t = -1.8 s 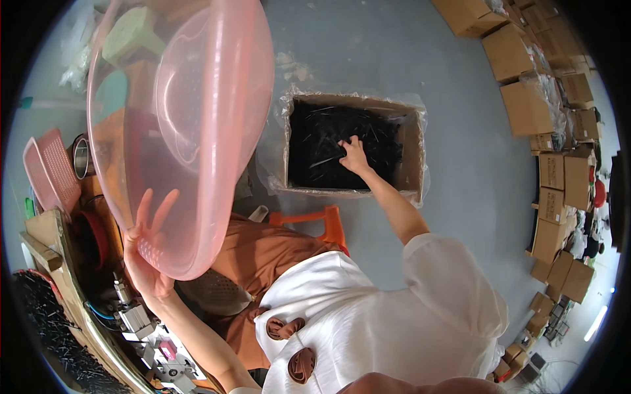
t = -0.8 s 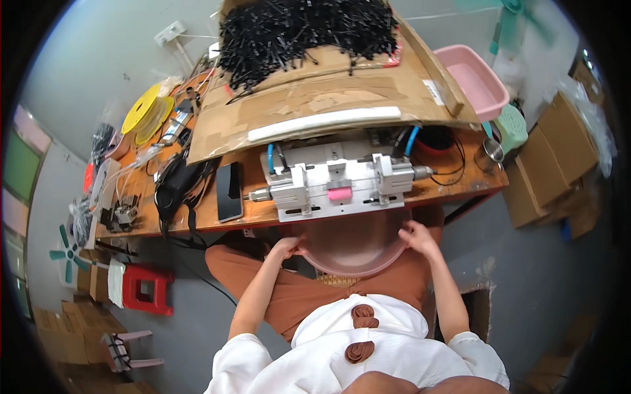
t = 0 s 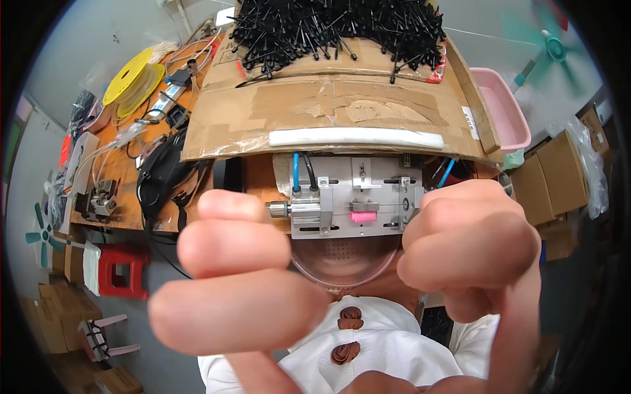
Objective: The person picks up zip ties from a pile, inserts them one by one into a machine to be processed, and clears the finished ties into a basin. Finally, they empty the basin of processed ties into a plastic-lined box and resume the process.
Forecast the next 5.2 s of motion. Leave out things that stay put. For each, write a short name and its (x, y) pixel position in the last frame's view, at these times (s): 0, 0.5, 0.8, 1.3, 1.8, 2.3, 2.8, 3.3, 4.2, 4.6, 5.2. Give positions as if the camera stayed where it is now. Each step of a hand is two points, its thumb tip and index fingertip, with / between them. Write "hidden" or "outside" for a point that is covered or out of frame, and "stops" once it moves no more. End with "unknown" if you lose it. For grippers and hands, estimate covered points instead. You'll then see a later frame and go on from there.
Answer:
translucent pink basin: (345, 258) (345, 258) (338, 260) (339, 272) (358, 242) stops
black zip tie: hidden hidden hidden hidden (298, 71) (298, 71) (298, 71) (324, 128) (359, 216) (362, 215) (361, 232)
black zip tie: hidden hidden hidden hidden hidden hidden hidden (316, 79) (471, 103) (494, 119) (369, 222)
black zip tie: hidden hidden hidden hidden hidden (284, 121) (284, 121) (284, 121) (284, 121) (284, 121) (290, 134)
left hand: (313, 288)/(240, 301) (291, 367)/(289, 371) (371, 276)/(376, 269) (362, 296)/(363, 284) (310, 237)/(323, 230) (260, 369)/(243, 376) (268, 123)/(274, 121) (265, 76)/(267, 69) (356, 258)/(363, 226) (363, 251)/(368, 219) (298, 126)/(285, 113)
right hand: (405, 345)/(419, 292) (342, 175)/(323, 162) (258, 91)/(248, 60) (282, 92)/(280, 78) (358, 119)/(354, 109) (408, 106)/(392, 98) (376, 94)/(367, 90) (337, 83)/(330, 77) (478, 101)/(468, 92) (498, 146)/(492, 129) (363, 257)/(370, 223)

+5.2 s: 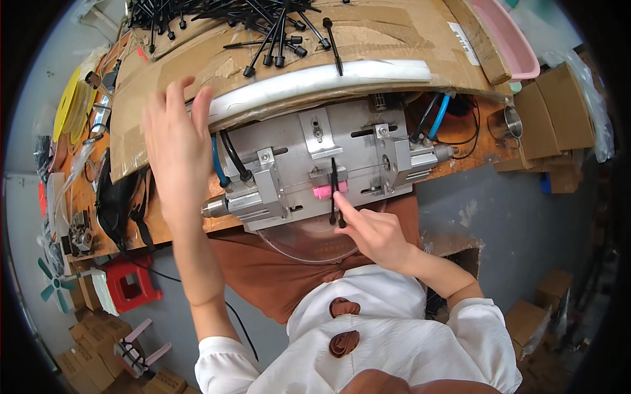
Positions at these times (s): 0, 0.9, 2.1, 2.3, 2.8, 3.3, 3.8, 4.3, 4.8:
black zip tie: (196, 113) (213, 131) (321, 230) hidden hidden hidden hidden hidden hidden
black zip tie: (333, 46) hidden (330, 191) (339, 190) hidden hidden hidden hidden hidden
black zip tie: (262, 49) (262, 49) (252, 56) (240, 83) (333, 179) hidden hidden hidden hidden
black zip tie: (311, 27) (311, 27) (311, 27) (311, 27) (398, 13) (337, 195) (333, 189) hidden hidden
black zip tie: (273, 39) (273, 39) (273, 39) (273, 39) (273, 39) (266, 42) (224, 68) (319, 186) (329, 179)
black zip tie: (282, 39) (282, 39) (282, 39) (282, 39) (282, 39) (282, 39) (282, 39) (340, 94) (397, 164)
left hand: (212, 95)/(194, 85) (253, 194)/(249, 171) (244, 89)/(248, 76) (242, 148)/(242, 111) (331, 231)/(336, 186) (240, 67)/(249, 47) (211, 109)/(218, 92) (323, 232)/(323, 195) (333, 219)/(334, 173)
right hand: (341, 229)/(340, 192) (339, 5)/outside (335, 226)/(330, 192) (348, 205)/(343, 165) (392, 21)/(382, 19) (347, 232)/(339, 199) (346, 217)/(328, 182) (258, 22)/outside (389, 200)/(395, 165)

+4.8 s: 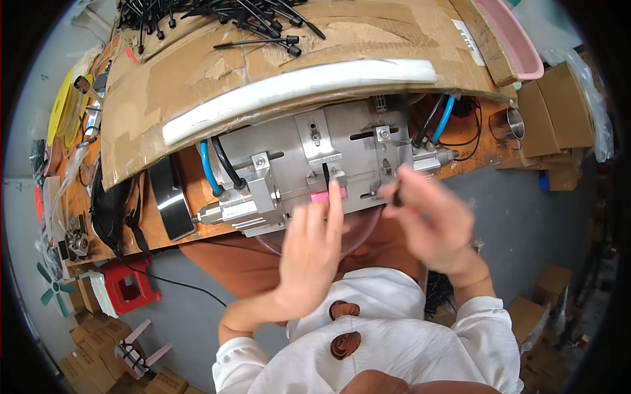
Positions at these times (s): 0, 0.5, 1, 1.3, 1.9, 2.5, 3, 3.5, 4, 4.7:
black zip tie: (399, 167) (330, 192) (327, 197) (327, 197) hidden hidden hidden hidden hidden hidden
black zip tie: (256, 42) (263, 47) (189, 66) (303, 193) (330, 204) hidden hidden hidden hidden hidden
black zip tie: hidden hidden hidden hidden (397, 199) (330, 193) (333, 217) hidden hidden hidden
black zip tie: hidden hidden (244, 56) (244, 56) (244, 56) (164, 27) (254, 111) (326, 185) hidden hidden
black zip tie: hidden hidden hidden hidden hidden hidden hidden (417, 98) (330, 194) hidden
left hand: (331, 223)/(332, 175) (276, 55)/(256, 42) (190, 120)/(187, 97) (308, 244)/(305, 207) (312, 202)/(317, 151) (112, 35)/(146, 21) (313, 237)/(307, 200) (328, 234)/(328, 189) (310, 238)/(291, 194) (230, 55)/(231, 36)
right hand: (390, 204)/(397, 168) (338, 234)/(330, 197) (281, 17)/(286, 9) outside (378, 212)/(396, 175) (337, 222)/(331, 180) outside (398, 171)/(403, 128) (339, 234)/(331, 197) (353, 8)/outside

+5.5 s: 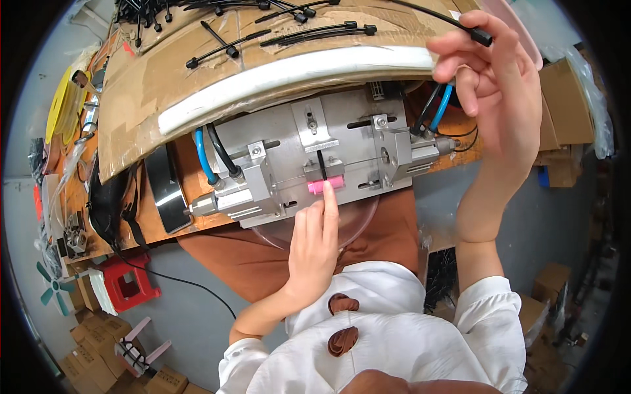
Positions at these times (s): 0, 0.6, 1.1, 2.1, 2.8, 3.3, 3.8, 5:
black zip tie: (323, 174) (335, 185) hidden hidden hidden hidden hidden hidden
black zip tie: (439, 17) (361, 183) (334, 187) hidden hidden hidden hidden hidden
black zip tie: (227, 47) (227, 47) (214, 69) (327, 204) hidden hidden hidden hidden
black zip tie: (310, 33) (310, 33) (310, 33) (335, 184) hidden hidden hidden hidden
black zip tie: (219, 38) (219, 38) (219, 38) (215, 43) (324, 178) (322, 169) hidden hidden
black zip tie: (327, 35) (327, 35) (327, 35) (327, 35) (327, 35) (419, 91) (328, 188) hidden
black zip tie: hidden hidden (281, 23) (281, 23) (281, 23) (281, 23) (257, 41) (306, 174)
left hand: (323, 228)/(327, 185) (249, 155)/(263, 115) (206, 125)/(209, 94) (230, 59)/(222, 41) (322, 237)/(325, 195) (318, 211)/(327, 160) (230, 43)/(251, 27) (308, 227)/(302, 184)
right hand: (502, 32)/(473, 37) (361, 223)/(363, 186) (350, 216)/(336, 180) (354, 222)/(349, 202) (383, 32)/(369, 12) (410, 165)/(409, 132) (341, 222)/(329, 191) outside

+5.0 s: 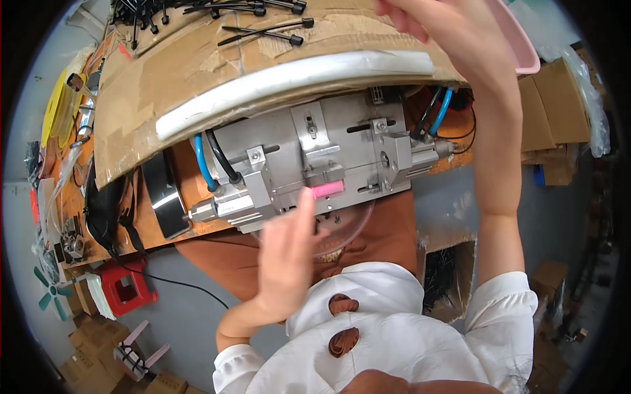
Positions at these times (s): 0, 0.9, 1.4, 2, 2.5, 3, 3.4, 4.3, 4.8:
black zip tie: hidden hidden hidden (260, 30) (255, 4) (227, 19) (321, 177) hidden hidden
black zip tie: hidden hidden hidden outside outside outside (421, 36) (326, 191) hidden
black zip tie: hidden hidden hidden hidden (222, 63) (222, 63) (222, 63) (230, 83) (320, 179)
black zip tie: hidden hidden hidden hidden hidden (290, 18) (290, 18) (290, 18) (307, 100)
left hand: (307, 229)/(302, 187) (315, 244)/(305, 206) (304, 94)/(287, 48) (264, 47)/(263, 38) (209, 3)/(228, 5) (219, 47)/(225, 26) (323, 231)/(325, 188) (251, 87)/(242, 77) (325, 230)/(326, 190)
right hand: outside (338, 232)/(334, 193) (367, 158)/(365, 110) (326, 2)/outside outside outside (428, 66)/(411, 47) (332, 232)/(324, 191) (317, 4)/outside

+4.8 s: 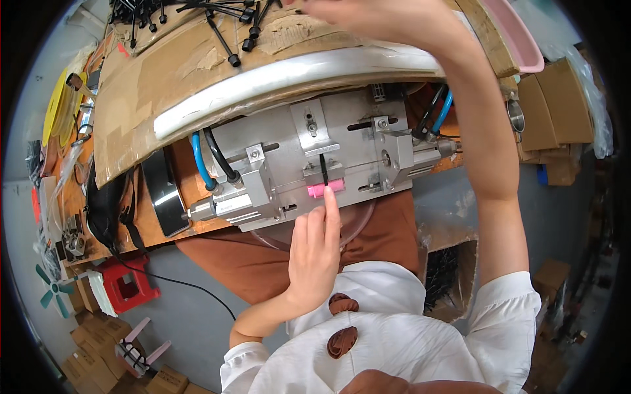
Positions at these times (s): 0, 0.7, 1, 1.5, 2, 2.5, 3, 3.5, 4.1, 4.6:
black zip tie: (312, 95) (327, 184) (333, 190) hidden hidden hidden hidden hidden hidden hidden
black zip tie: (222, 39) (224, 46) (266, 148) (326, 178) hidden hidden hidden hidden hidden hidden
black zip tie: (349, 10) (349, 10) (349, 10) (440, 29) (331, 185) (333, 190) (333, 190) (333, 190) hidden hidden
black zip tie: hidden hidden hidden hidden hidden hidden hidden (204, 63) (328, 176) (335, 193)
black zip tie: hidden hidden hidden hidden hidden hidden hidden outside (464, 20) (348, 186)
left hand: (328, 229)/(331, 189) (237, 78)/(230, 64) (284, 206)/(282, 172) (323, 225)/(333, 180) (246, 23)/outside (217, 24)/(215, 10) (253, 4)/outside (203, 110)/(207, 88) (330, 230)/(332, 187) (270, 97)/(269, 60)
right hand: outside (338, 226)/(333, 196) (399, 105)/(391, 71) (457, 72)/(443, 45) (338, 225)/(333, 192) (276, 25)/(277, 12) (513, 2)/outside outside (460, 24)/(450, 11) (353, 224)/(349, 190)

